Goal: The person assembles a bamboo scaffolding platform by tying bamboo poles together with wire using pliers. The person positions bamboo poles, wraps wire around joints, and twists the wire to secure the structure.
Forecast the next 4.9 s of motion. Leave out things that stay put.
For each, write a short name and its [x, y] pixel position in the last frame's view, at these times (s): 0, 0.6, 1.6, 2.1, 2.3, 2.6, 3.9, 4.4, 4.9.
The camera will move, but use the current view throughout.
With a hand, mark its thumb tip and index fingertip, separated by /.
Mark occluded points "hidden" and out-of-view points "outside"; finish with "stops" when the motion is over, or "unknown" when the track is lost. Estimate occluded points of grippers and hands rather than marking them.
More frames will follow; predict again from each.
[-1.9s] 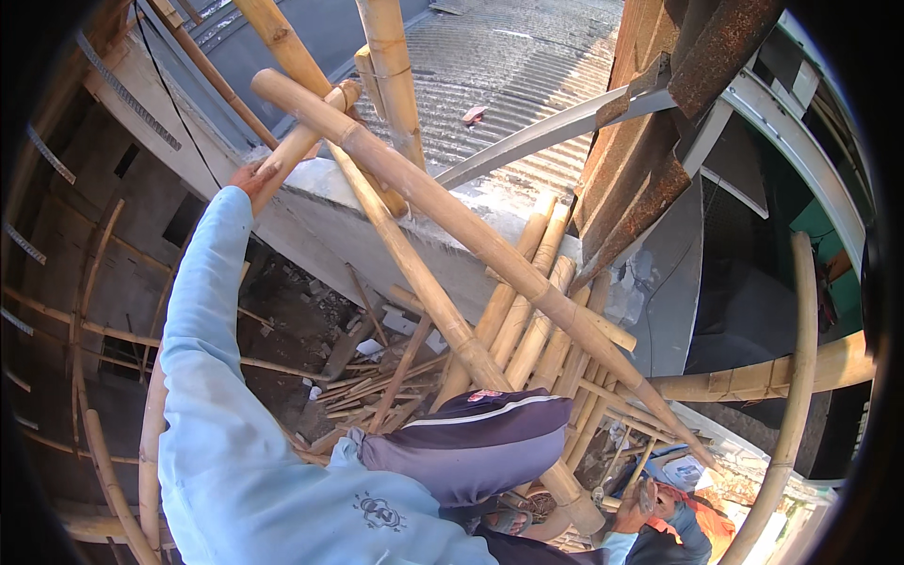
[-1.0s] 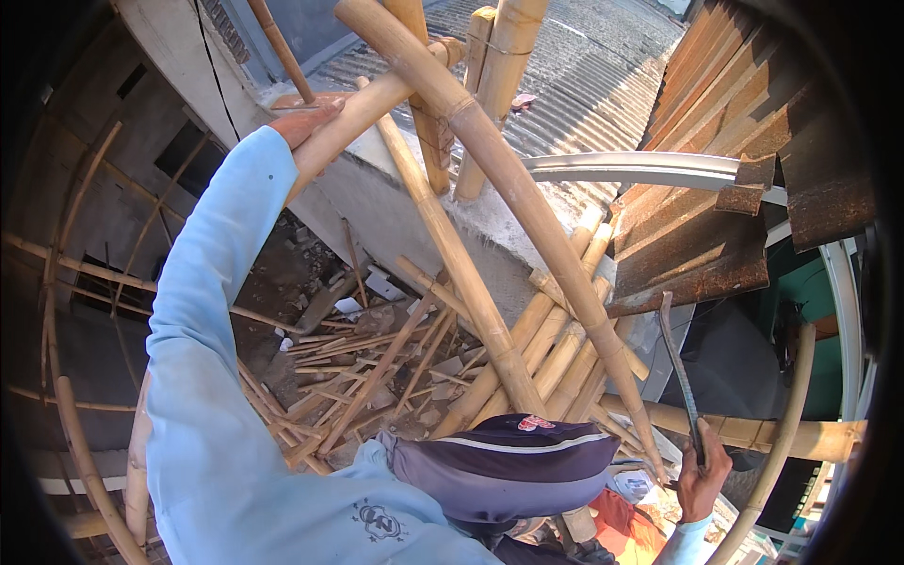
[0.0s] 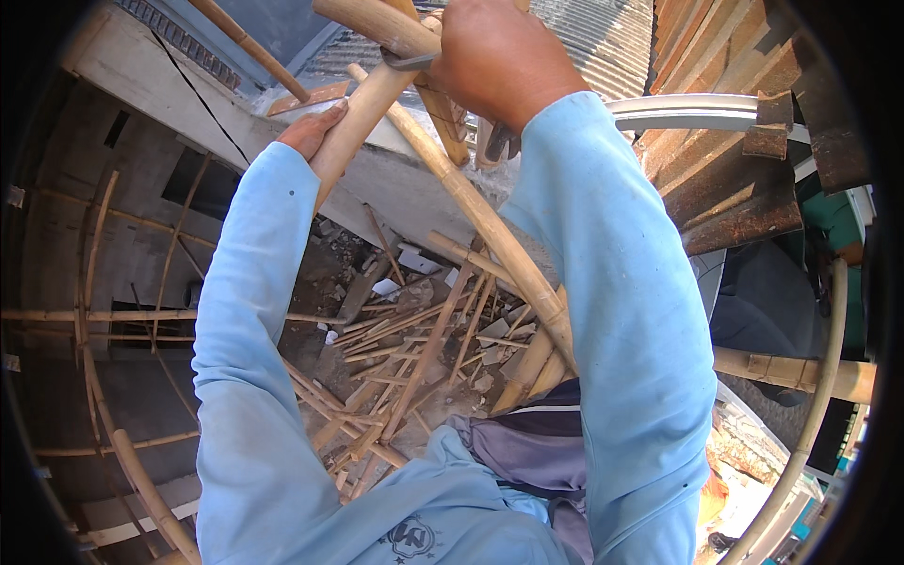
hooked steel crowbar: [424, 61] [469, 32] [500, 24] [479, 7] [480, 33] [475, 7] [514, 132] [599, 35] outside
left hand: [341, 102]/[348, 135] [344, 102]/[348, 130] [368, 159]/[348, 140] [363, 159]/[346, 139] [357, 163]/[343, 144] [361, 159]/[344, 138] [365, 159]/[345, 138] stops
right hand: [435, 47]/[452, 40] outside [508, 31]/[544, 32] outside/[521, 4] [501, 31]/[524, 42] outside/[518, 3] [563, 153]/[573, 187] outside outside

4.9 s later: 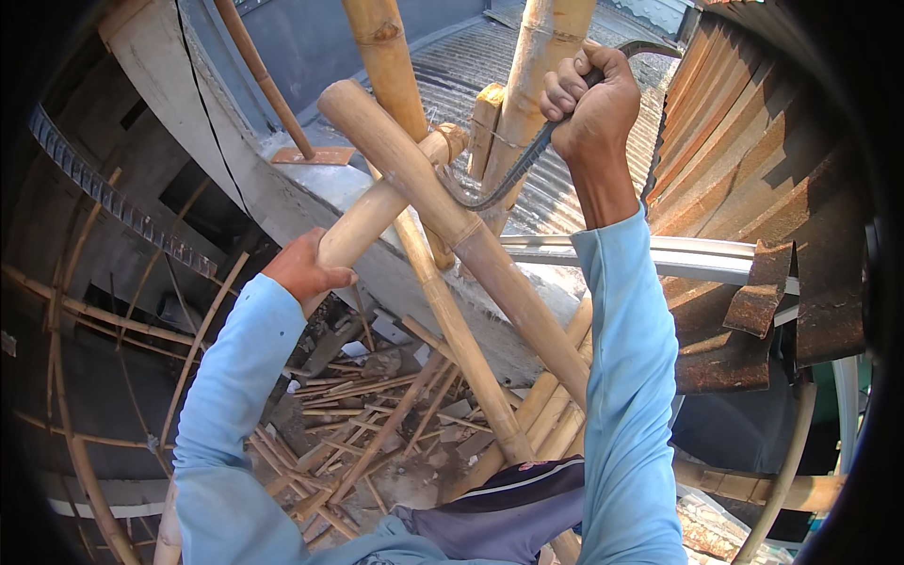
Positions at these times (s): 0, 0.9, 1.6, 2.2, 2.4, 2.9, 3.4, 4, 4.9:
hooked steel crowbar: [534, 150] [538, 129] [567, 231] [644, 252] [609, 229] [561, 212] [570, 206] stops
left hand: [351, 282]/[332, 247] [347, 283]/[332, 249] [344, 280]/[331, 246] [344, 263]/[329, 231] [357, 258]/[342, 228] [349, 257]/[333, 225] [347, 270]/[334, 237] stops
right hand: [592, 43]/[589, 71] [630, 4]/[636, 45] [696, 174]/[683, 212] [761, 159]/[752, 213] [722, 169]/[713, 207] [676, 161]/[669, 192] [686, 154]/[678, 179] [684, 137]/[678, 168] [685, 142]/[677, 173]

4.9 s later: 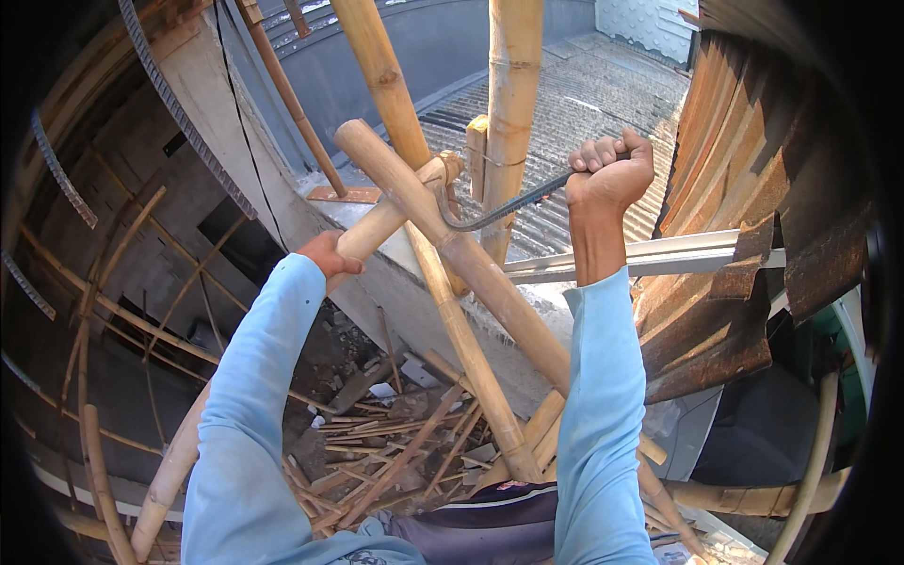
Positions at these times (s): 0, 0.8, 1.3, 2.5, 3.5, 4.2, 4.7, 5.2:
hooked steel crowbar: [531, 196] [537, 208] [518, 211] [513, 237] [605, 537] outside outside outside
left hand: [362, 271]/[355, 248] [376, 208]/[362, 174] [422, 187]/[426, 174] [437, 188]/[444, 175] [450, 303]/[464, 300] [462, 286]/[474, 281] [616, 468]/[620, 463] [565, 429]/[566, 422]
right hand: [626, 129]/[624, 156] [622, 194]/[621, 191] [550, 203]/[583, 217] [556, 258]/[571, 270] [608, 563]/[619, 559] outside outside outside

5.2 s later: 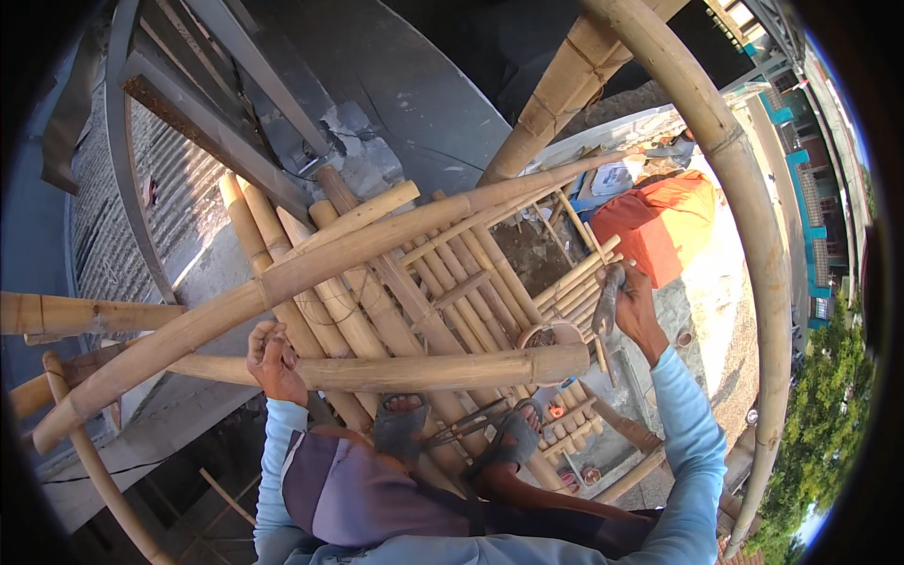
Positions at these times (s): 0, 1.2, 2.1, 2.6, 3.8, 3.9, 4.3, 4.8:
hooked steel crowbar: [609, 294] [603, 278] [566, 243] [569, 247] [551, 212] [548, 209] [540, 212] [544, 197]
long brownish bamboo pole: [328, 258] [366, 244] [385, 237] [392, 232] [375, 228] [375, 228] [374, 227] [390, 226]
left hand: [271, 336]/[268, 330] [201, 293]/[208, 294] [199, 300]/[206, 300] [197, 309]/[204, 305] [202, 316]/[209, 306] [201, 316]/[207, 307] stops
right hand: [597, 279]/[602, 278] [590, 289]/[598, 280] [564, 253]/[561, 237] [566, 268]/[569, 269] [558, 234]/[561, 235] [558, 230]/[561, 231] [551, 233]/[555, 233] [554, 214]/[557, 214]

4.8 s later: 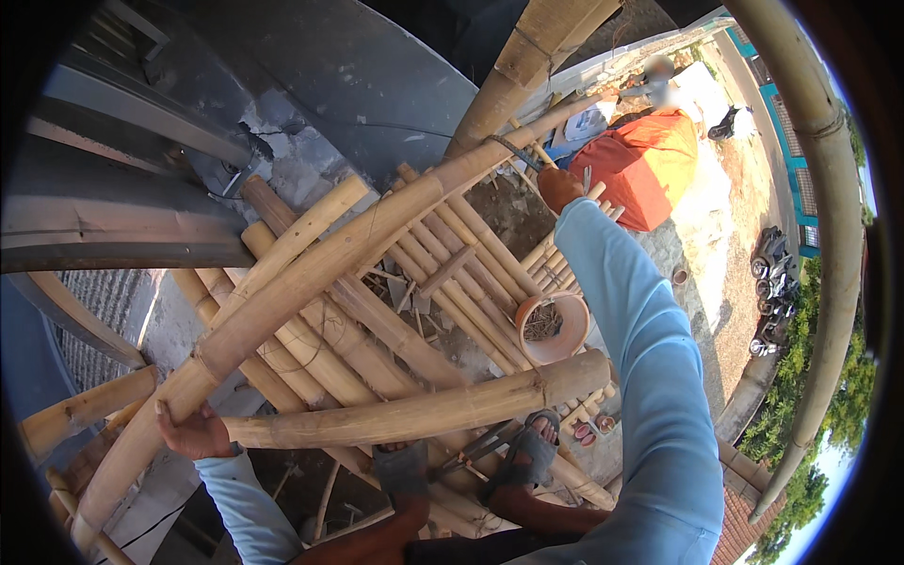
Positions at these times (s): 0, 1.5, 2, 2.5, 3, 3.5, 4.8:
hooked steel crowbar: [530, 161] [600, 206] [627, 226] [624, 238] [615, 239] [621, 244] [622, 293]
long brownish bamboo pole: [332, 258] [307, 524] [388, 555] [293, 560] stops
left hand: [156, 407]/[162, 383] [208, 423]/[219, 411] [263, 353]/[268, 351] [283, 354]/[281, 352] [299, 384]/[301, 370] [288, 372]/[284, 356] [191, 326]/[179, 314]
right hand: [544, 180]/[547, 179] [626, 239]/[625, 235] [644, 271]/[649, 262] [625, 269]/[631, 266] [621, 274]/[625, 273] [630, 272]/[636, 279] [643, 320]/[646, 323]

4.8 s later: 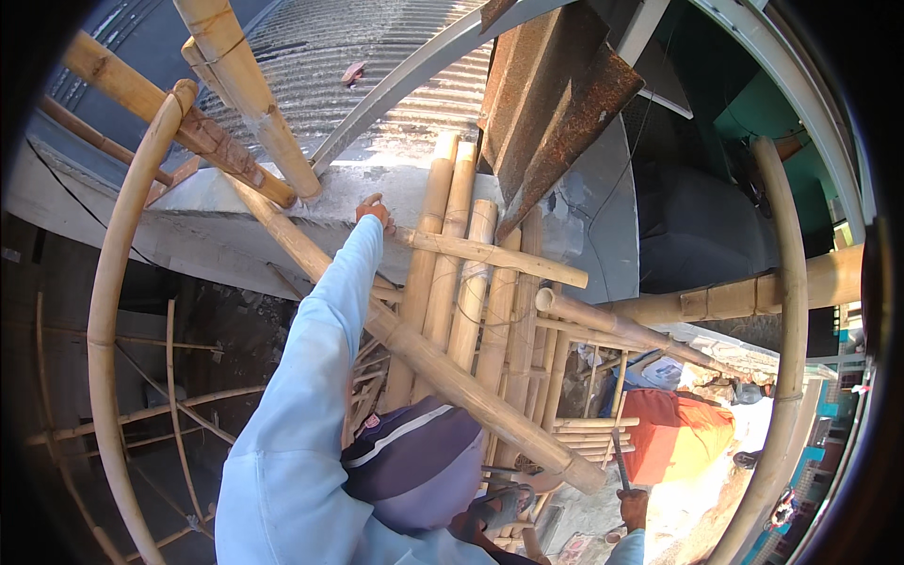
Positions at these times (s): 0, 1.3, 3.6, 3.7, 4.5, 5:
hooked steel crowbar: [621, 466] [594, 542] hidden hidden outside outside
long metal pliers: [501, 483] [501, 483] hidden hidden outside outside
left hand: [380, 211]/[378, 195] [476, 180]/[464, 185] [601, 336]/[607, 328] [649, 367]/[658, 361] [707, 542]/[731, 547] [710, 539]/[730, 547]
right hand: [619, 491]/[618, 495] [580, 559]/outside [459, 461]/[462, 447] [457, 463]/[462, 452] outside outside

